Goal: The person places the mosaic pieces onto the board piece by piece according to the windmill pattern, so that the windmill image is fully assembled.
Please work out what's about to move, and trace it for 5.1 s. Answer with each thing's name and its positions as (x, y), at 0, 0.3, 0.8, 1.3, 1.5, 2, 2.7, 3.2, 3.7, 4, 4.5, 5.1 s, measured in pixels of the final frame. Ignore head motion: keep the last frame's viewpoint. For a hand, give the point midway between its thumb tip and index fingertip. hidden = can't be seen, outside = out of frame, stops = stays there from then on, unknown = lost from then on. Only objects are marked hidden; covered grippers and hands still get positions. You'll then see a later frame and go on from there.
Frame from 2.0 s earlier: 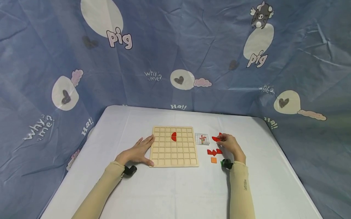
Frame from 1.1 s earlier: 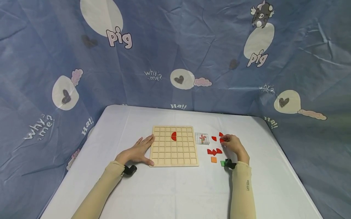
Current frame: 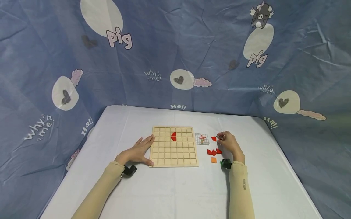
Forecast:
red quarter-circle mosaic piece: (214, 139) (214, 139) (214, 138) (215, 138) (216, 139) (216, 141) (215, 140) (215, 140) (215, 138) (211, 136) (198, 135) (184, 137)
right hand: (214, 139) (212, 139) (211, 139) (211, 140) (213, 141) (214, 139) (212, 141) (212, 142) (211, 139) (207, 137) (195, 136) (180, 138)

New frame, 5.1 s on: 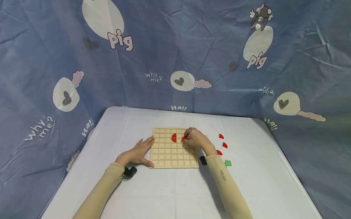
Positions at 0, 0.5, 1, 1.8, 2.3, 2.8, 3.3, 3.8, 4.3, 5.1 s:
right hand: (180, 139) (177, 140) (176, 141) (176, 141) (176, 141) (177, 139) (185, 136) (201, 133) (216, 133) (222, 145)

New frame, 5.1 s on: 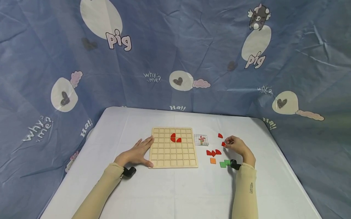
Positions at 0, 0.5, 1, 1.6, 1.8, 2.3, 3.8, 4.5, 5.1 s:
red quarter-circle mosaic piece: (224, 144) (223, 143) (222, 142) (222, 141) (223, 140) (222, 138) (190, 138) (185, 139) (184, 139)
right hand: (221, 144) (220, 145) (217, 144) (218, 143) (218, 141) (217, 139) (184, 139) (180, 141) (179, 141)

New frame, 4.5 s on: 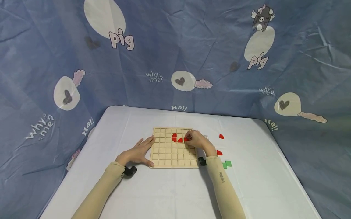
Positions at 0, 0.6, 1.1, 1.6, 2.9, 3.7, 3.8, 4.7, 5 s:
right hand: (182, 141) (180, 141) (180, 141) (181, 140) (198, 133) (219, 135) stops

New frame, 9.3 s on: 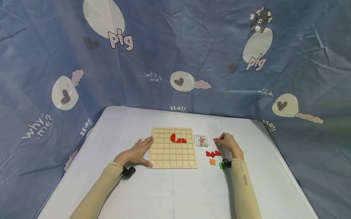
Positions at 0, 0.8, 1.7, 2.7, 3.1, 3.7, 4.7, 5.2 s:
red quarter-circle mosaic piece: (216, 140) (216, 139) (217, 139) (200, 133) (186, 136) (172, 143) (168, 145) (167, 144)
right hand: (214, 142) (213, 141) (213, 141) (196, 135) (183, 138) (168, 144) (163, 146) (163, 145)

